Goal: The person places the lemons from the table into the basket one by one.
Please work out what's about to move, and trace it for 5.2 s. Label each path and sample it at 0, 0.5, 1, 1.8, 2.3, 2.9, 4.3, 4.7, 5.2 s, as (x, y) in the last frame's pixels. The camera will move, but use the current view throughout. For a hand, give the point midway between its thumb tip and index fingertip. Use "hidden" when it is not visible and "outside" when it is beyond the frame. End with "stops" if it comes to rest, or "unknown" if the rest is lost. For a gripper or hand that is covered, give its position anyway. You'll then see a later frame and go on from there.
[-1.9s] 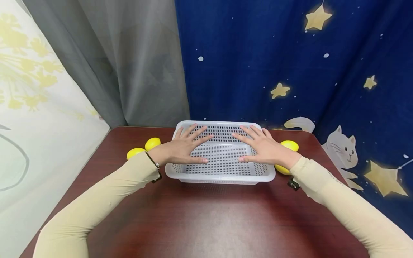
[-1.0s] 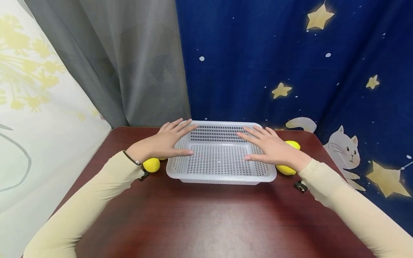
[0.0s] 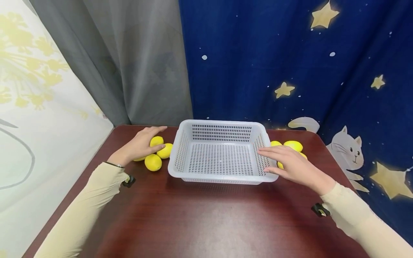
yellow lemon: (165, 150) (165, 150) (165, 150) (166, 150) (166, 150) (166, 150) (167, 144) (167, 141) (163, 135)
left hand: (161, 137) (167, 142) (167, 146) (166, 151) (166, 150) (166, 150) (166, 144) (164, 140) (161, 134)
right hand: (258, 163) (264, 176) (263, 180) stops

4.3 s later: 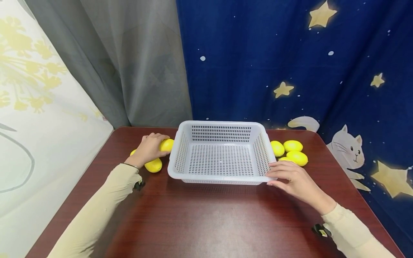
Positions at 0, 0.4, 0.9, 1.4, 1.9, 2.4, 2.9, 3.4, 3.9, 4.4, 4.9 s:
yellow lemon: (166, 145) (166, 143) (163, 136) (164, 130) (171, 126) (178, 121) (193, 121) (203, 126) (209, 128) (210, 132) (210, 136)
left hand: (166, 145) (163, 142) (160, 135) (161, 129) (168, 125) (176, 120) (191, 120) (201, 125) (208, 127) (208, 132) (209, 137)

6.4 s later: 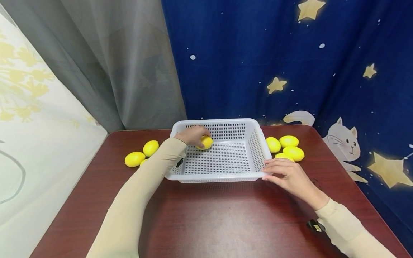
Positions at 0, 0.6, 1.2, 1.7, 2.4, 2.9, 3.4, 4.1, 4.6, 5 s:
left hand: (204, 143) (204, 143) (205, 139) (207, 130) (195, 119) (182, 123) (169, 134) (156, 150) (150, 161) (150, 165)

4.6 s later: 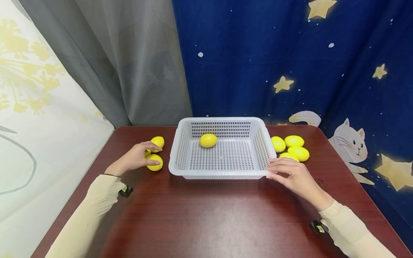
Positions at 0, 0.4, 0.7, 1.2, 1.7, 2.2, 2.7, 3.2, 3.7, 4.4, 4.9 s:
yellow lemon: (154, 163) (154, 162) (155, 162) (156, 162) (157, 163) (158, 163) (158, 162) (160, 155) (158, 149) (162, 141) (166, 137)
left hand: (156, 157) (156, 160) (156, 162) (154, 163) (155, 163) (156, 163) (157, 161) (157, 155) (157, 148) (160, 140) (164, 136)

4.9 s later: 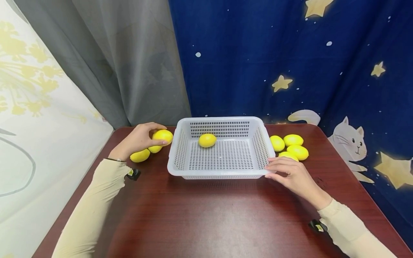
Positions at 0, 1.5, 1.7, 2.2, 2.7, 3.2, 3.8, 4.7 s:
yellow lemon: (163, 138) (183, 125) (186, 123) (190, 122) (197, 120) (207, 119) (217, 120) (222, 126)
left hand: (162, 136) (182, 124) (185, 123) (189, 121) (197, 119) (207, 118) (217, 119) (222, 124)

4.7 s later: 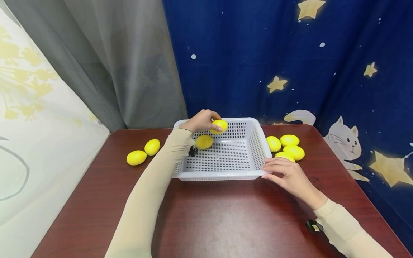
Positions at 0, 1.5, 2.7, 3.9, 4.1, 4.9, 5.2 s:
yellow lemon: (218, 127) (221, 137) (222, 140) stops
left hand: (219, 125) (222, 136) (222, 140) (221, 140) (221, 136) (206, 120) (193, 118)

